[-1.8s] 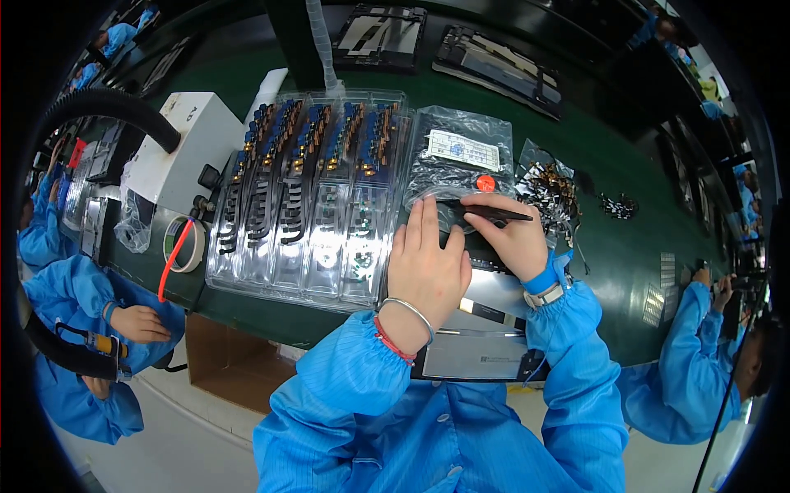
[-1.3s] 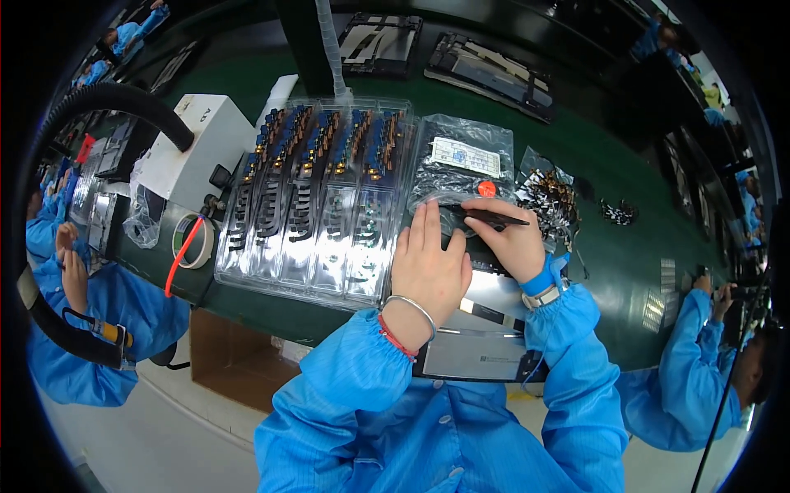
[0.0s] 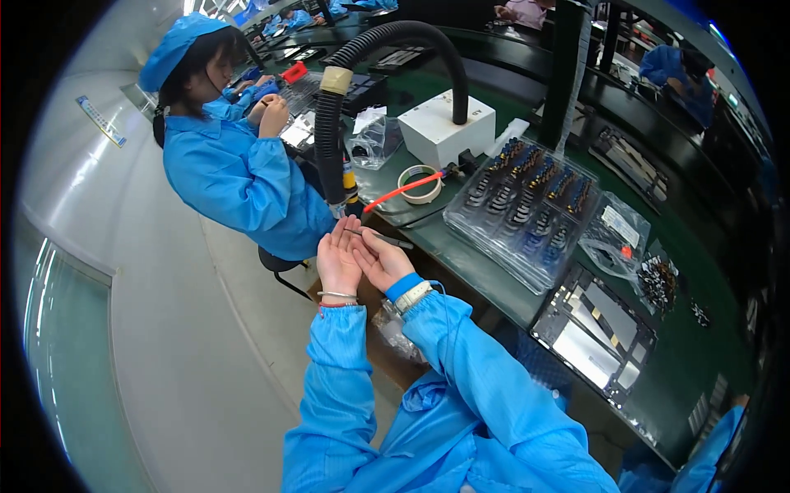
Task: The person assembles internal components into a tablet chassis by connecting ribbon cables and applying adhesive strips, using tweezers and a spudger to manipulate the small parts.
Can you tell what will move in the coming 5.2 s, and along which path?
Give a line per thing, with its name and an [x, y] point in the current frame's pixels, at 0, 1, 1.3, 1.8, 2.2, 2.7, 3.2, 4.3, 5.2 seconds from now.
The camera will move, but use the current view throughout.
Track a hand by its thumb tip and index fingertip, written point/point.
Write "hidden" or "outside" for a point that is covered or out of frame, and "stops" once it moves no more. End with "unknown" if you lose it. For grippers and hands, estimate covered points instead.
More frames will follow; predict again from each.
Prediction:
black tweezers: [385, 238] [632, 316] [635, 319] [628, 368] [619, 403] [622, 430] [601, 376] [552, 382] [590, 366]
black ribbon cable with small board: hidden hidden hidden hidden hidden hidden [559, 260] [567, 320] [593, 327]
left hand: [327, 234]/[346, 218] [599, 316]/[614, 296] [597, 315]/[618, 284] [523, 351]/[530, 305] [522, 339]/[526, 312] [520, 179]/[519, 170] [544, 264]/[556, 256] [422, 281]/[423, 277] [560, 334]/[571, 321]
right hand: [370, 231]/[364, 226] [619, 311]/[620, 300] [621, 312]/[623, 301] [622, 399]/[642, 373] [602, 405]/[630, 378] [618, 413]/[636, 397] [582, 363]/[572, 347] [542, 359]/[545, 346] [560, 346]/[569, 334]

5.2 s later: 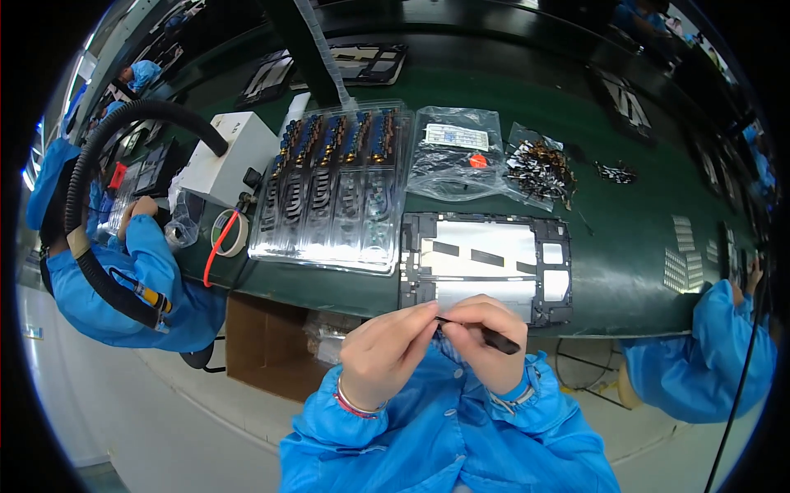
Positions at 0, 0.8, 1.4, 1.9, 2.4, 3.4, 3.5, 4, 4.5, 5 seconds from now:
black tweezers: [491, 338] [517, 349] [495, 262] [567, 252] [579, 240] [531, 246] [504, 249] [510, 267] [516, 258] [523, 248]
tablet chassis: [485, 269] [485, 269] [485, 269] [485, 269] [485, 269] [485, 269] [484, 267] [481, 288] [562, 288] [493, 271]
black ribbon cable with small board: [441, 320] [452, 315] [488, 204] [507, 216] [529, 219] [520, 220] stops
left hand: [428, 321]/[429, 303] [333, 197]/[331, 193] [468, 242]/[486, 189] [470, 252]/[489, 199] [467, 255]/[491, 216] [510, 321]/[519, 278] [494, 367]/[503, 347] [498, 338]/[498, 315] [537, 366]/[582, 341] [520, 337]/[523, 314]
right hand: [438, 333]/[439, 317] [465, 331]/[466, 317] [505, 240]/[497, 222] [545, 233]/[545, 215] [561, 239]/[565, 225] [543, 239]/[527, 206] [527, 239]/[501, 209] [526, 264]/[503, 234] [562, 217]/[573, 168] [546, 250]/[527, 203]

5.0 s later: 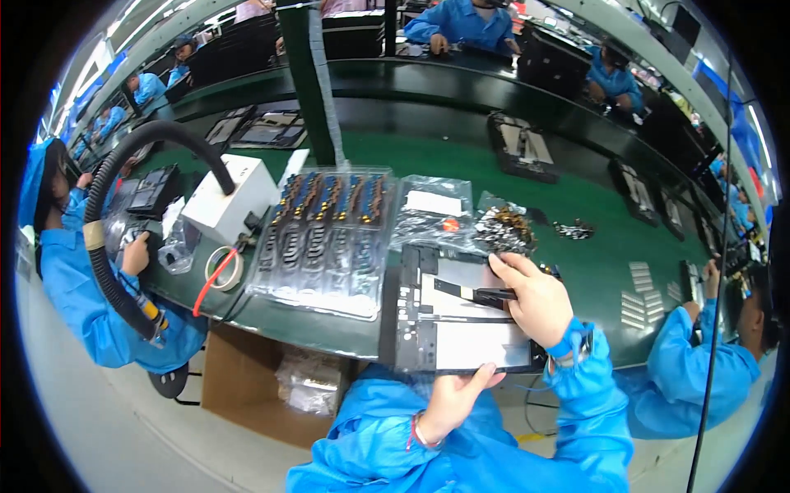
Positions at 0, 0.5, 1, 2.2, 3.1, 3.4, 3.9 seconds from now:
black tweezers: [491, 295] [536, 306] hidden [620, 285] [604, 307] [580, 341] [534, 357]
tablet chassis: [467, 311] [463, 314] [493, 233] [359, 127] stops
tablet chassis: [523, 145] [523, 145] [523, 145] [494, 124] [513, 289] [486, 314] [456, 313]
left hand: [491, 368]/[492, 350] [390, 366]/[377, 343] [399, 377]/[378, 322] [476, 148]/[487, 158] [442, 270]/[445, 263] [423, 369]/[393, 316] [400, 368]/[379, 328]
right hand: [511, 295]/[494, 257] [531, 309]/[537, 279] [575, 271]/[569, 256] [588, 296]/[569, 296] [609, 300]/[582, 286] [559, 337]/[555, 320] [516, 372]/[537, 323]

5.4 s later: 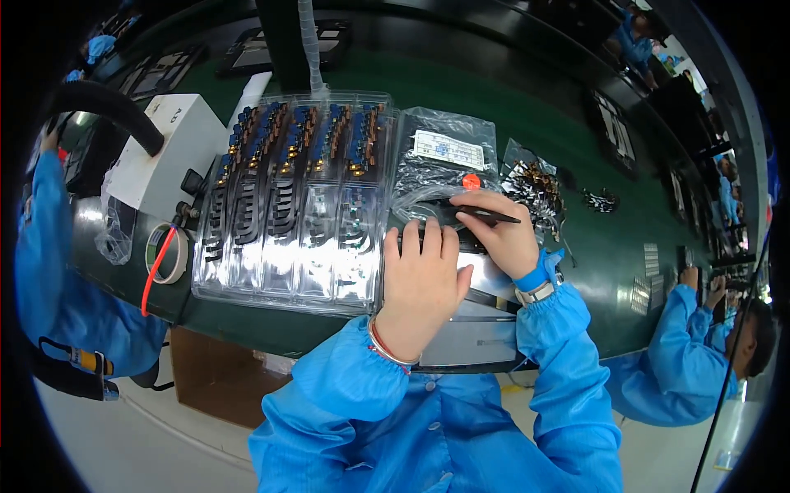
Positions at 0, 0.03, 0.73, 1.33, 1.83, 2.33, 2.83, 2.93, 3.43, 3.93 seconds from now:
black tweezers: [484, 213] [487, 212] [425, 407] [505, 306] [550, 232] [526, 242] [529, 246] [525, 247] [609, 275] [614, 386]
left hand: [461, 266]/[447, 229] [462, 266]/[448, 228] [329, 310]/[347, 281] [161, 349]/[165, 322] [467, 235]/[465, 229] [460, 254]/[470, 236] [462, 256]/[474, 230] [462, 253]/[472, 226] [438, 296]/[451, 265] [287, 144]/[293, 134]
right hand: [461, 216]/[456, 198] [463, 216]/[457, 198] [440, 408]/[423, 394] [211, 373]/[199, 365] [520, 233]/[517, 218] [500, 248]/[495, 235] [505, 251]/[500, 236] [503, 252]/[499, 237] [574, 288]/[567, 284] [583, 381]/[581, 382]

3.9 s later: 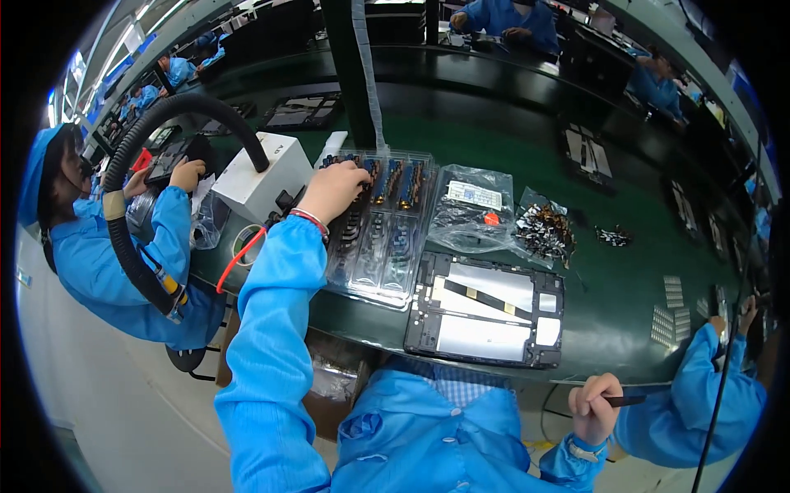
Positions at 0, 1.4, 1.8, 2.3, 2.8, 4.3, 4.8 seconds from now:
black tweezers: [622, 401] [477, 387] [440, 396] [403, 385] [401, 389] [478, 389] [470, 399]
black ribbon cable with small board: hidden [469, 345] [394, 344] [370, 348] [371, 343] [434, 357] [429, 352]
left hand: [357, 187]/[362, 180] [448, 355]/[460, 342] [358, 358]/[363, 353] [367, 375]/[362, 364] [369, 380]/[367, 363] [430, 360]/[428, 346] [407, 348]/[412, 337]
right hand: [589, 394]/[588, 398] [461, 363]/[458, 348] [420, 384]/[407, 367] [381, 383]/[367, 367] [382, 383]/[373, 365] [435, 366]/[437, 350] [431, 367]/[434, 353]

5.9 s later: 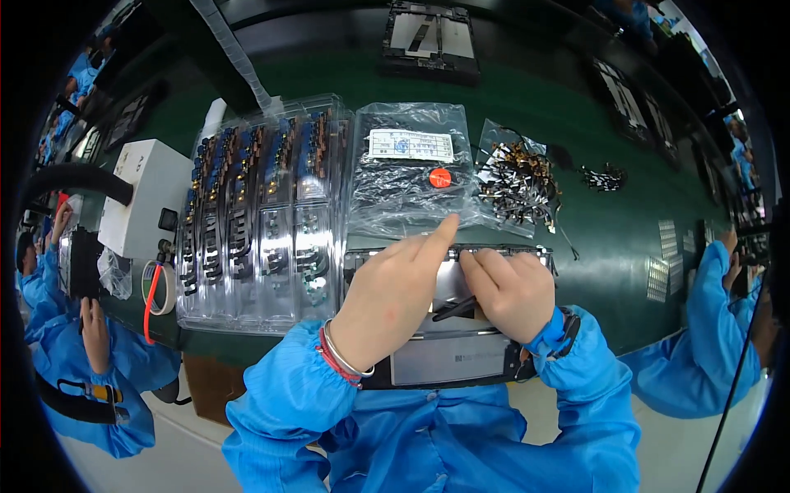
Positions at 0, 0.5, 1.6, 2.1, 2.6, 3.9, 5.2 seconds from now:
black tweezers: [454, 308] [563, 295] [559, 286] [499, 285] [481, 292] [469, 281] [520, 69]
tablet chassis: [447, 318] [447, 318] [447, 318] [447, 318] [445, 337] [447, 317] [444, 57]
tablet chassis: [430, 39] [430, 39] [430, 39] [430, 39] [430, 39] [430, 39] [311, 31]
black ribbon cable with small board: [454, 254] [508, 258] [504, 262] [483, 267] hidden hidden hidden
left hand: [420, 267]/[445, 218] [434, 288]/[474, 238] [441, 304]/[453, 287] [477, 417]/[505, 390] [449, 395]/[453, 373] [483, 362]/[490, 342] [301, 47]/[300, 63]
right hand: [478, 280]/[468, 257] [544, 282]/[548, 255] [545, 274]/[548, 254] [516, 270]/[494, 245] [497, 294]/[472, 275] [490, 283]/[475, 250] [495, 68]/[498, 73]

